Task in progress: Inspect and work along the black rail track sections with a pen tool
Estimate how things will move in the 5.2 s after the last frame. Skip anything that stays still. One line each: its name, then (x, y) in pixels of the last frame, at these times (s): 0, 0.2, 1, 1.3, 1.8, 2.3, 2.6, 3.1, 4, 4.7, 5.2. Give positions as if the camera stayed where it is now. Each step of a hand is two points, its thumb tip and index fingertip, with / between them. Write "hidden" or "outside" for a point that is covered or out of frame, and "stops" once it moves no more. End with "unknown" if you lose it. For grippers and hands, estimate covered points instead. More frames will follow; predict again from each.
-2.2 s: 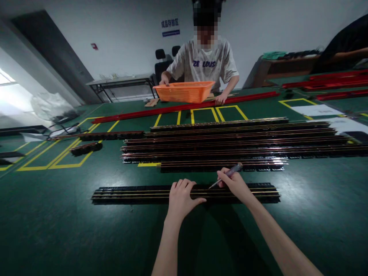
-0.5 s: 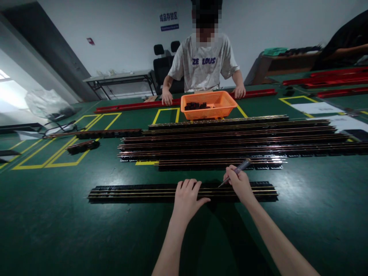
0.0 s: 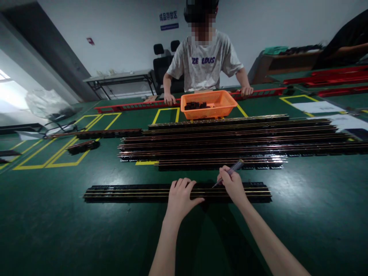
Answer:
long black rail track section with brass strips: (178, 192) (177, 192) (176, 193) (175, 193) (176, 193) (171, 193) stops
grey pen tool: (229, 173) (228, 173) (227, 172) (227, 173) (227, 173) (222, 173) (220, 173) (222, 173) (225, 178) (229, 176) (234, 174)
right hand: (219, 168)/(221, 179) (218, 168)/(221, 179) (219, 167)/(221, 179) (219, 168)/(221, 179) (219, 167)/(221, 179) (213, 169)/(215, 180) (212, 169)/(213, 180) (211, 169)/(215, 180) (214, 174)/(217, 182) (219, 171)/(222, 181) (223, 169)/(226, 179)

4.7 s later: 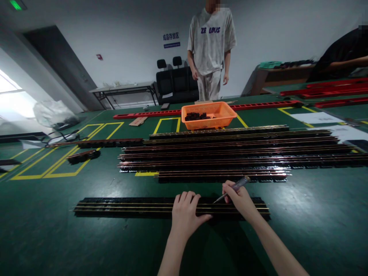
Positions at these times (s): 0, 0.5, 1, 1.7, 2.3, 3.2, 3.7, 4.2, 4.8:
grey pen tool: (232, 189) (237, 188) (238, 187) (237, 186) (236, 186) (239, 187) (239, 188) (239, 189) (241, 190)
left hand: (209, 214)/(200, 198) (210, 214)/(201, 198) (210, 214)/(201, 198) (222, 211)/(208, 198) (224, 210)/(208, 198) (225, 210)/(209, 198) (225, 211)/(209, 198) (225, 210)/(210, 198) (218, 208)/(207, 198)
right hand: (222, 184)/(225, 195) (226, 182)/(229, 193) (227, 182)/(230, 194) (226, 181)/(230, 194) (226, 181)/(229, 192) (228, 183)/(230, 194) (227, 183)/(230, 195) (226, 185)/(231, 194) (229, 188)/(232, 195)

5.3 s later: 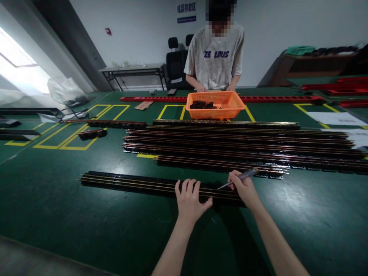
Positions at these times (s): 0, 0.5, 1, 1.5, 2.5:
grey pen tool: (237, 179) (240, 179) (234, 179) (229, 178) (230, 181)
left hand: (209, 194)/(201, 184) (209, 194)/(201, 184) (204, 193)/(201, 185) (201, 194)/(201, 185) (211, 195)/(203, 184)
right hand: (228, 172)/(230, 183) (230, 172)/(231, 183) (224, 173)/(226, 184) (219, 172)/(222, 183) (219, 176)/(222, 184)

